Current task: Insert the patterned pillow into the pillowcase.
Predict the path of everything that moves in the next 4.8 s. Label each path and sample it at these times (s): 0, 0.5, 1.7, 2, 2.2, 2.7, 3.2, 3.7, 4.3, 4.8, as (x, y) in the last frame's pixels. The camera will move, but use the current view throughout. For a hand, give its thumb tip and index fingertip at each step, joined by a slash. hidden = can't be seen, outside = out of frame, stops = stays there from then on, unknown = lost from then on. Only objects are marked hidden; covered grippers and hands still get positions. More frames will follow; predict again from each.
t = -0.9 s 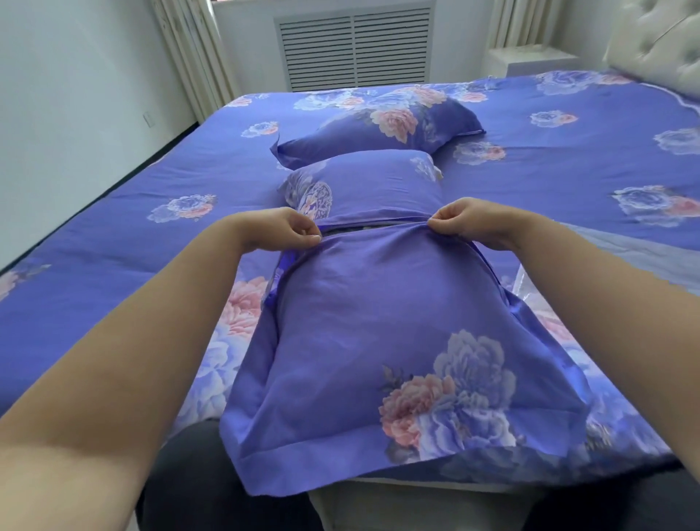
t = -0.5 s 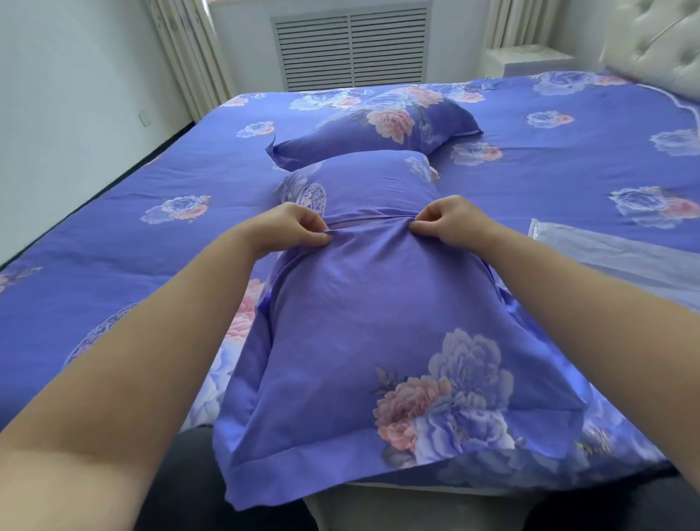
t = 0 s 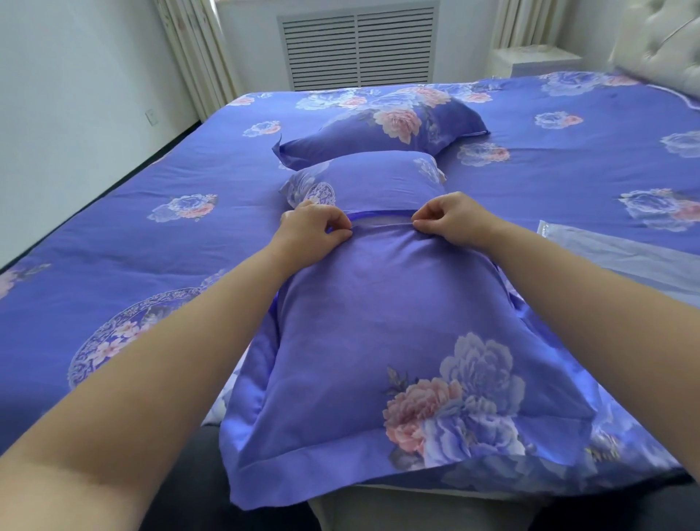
pillow in purple floral pillowcase: (387, 285) (388, 284) (386, 285) (386, 286) (384, 285) (397, 307) (397, 303) (403, 312) (397, 306) (376, 243)
left hand: (347, 232)/(350, 231) (327, 249)/(322, 250) (281, 248)/(285, 236) (278, 259)/(278, 251) (279, 241)/(276, 237) (284, 298)/(274, 310) (276, 328)/(273, 325) (303, 290)/(305, 292) (364, 282)/(350, 257) (301, 250)/(309, 229)
right hand: (414, 224)/(412, 225) (404, 233)/(424, 239) (466, 227)/(456, 217) (451, 217)/(457, 202) (448, 202)/(454, 200) (494, 283)/(490, 278) (515, 309)/(509, 303) (508, 281)/(506, 281) (457, 273)/(472, 299) (390, 125)/(374, 106)

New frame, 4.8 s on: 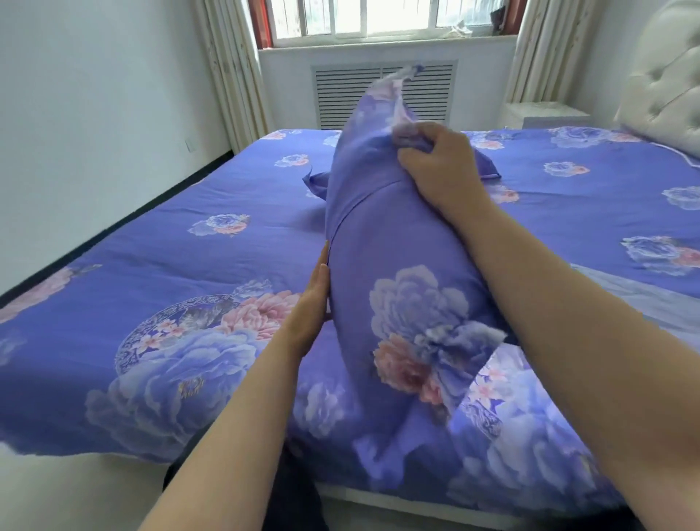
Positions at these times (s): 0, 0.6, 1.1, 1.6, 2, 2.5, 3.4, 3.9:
pillow in purple floral pillowcase: (399, 252) (280, 263) (300, 266) (323, 272) stops
clear plastic packaging bag: (651, 307) (651, 307) (651, 307) (651, 307) (611, 335) (510, 366) (560, 341) (473, 327)
left hand: (333, 258)/(340, 242) (265, 293)/(251, 279) (322, 338)/(275, 347) (372, 361)/(339, 319) (435, 344)/(429, 314) (477, 378)/(461, 392) (434, 247)/(449, 261) (350, 311)/(363, 252)
right hand: (414, 163)/(402, 148) (318, 317)/(330, 278) (344, 359)/(342, 316) (507, 329)/(496, 335) (511, 349)/(525, 350) (528, 382)/(524, 388) (664, 318)/(632, 314) (551, 338)/(541, 269)

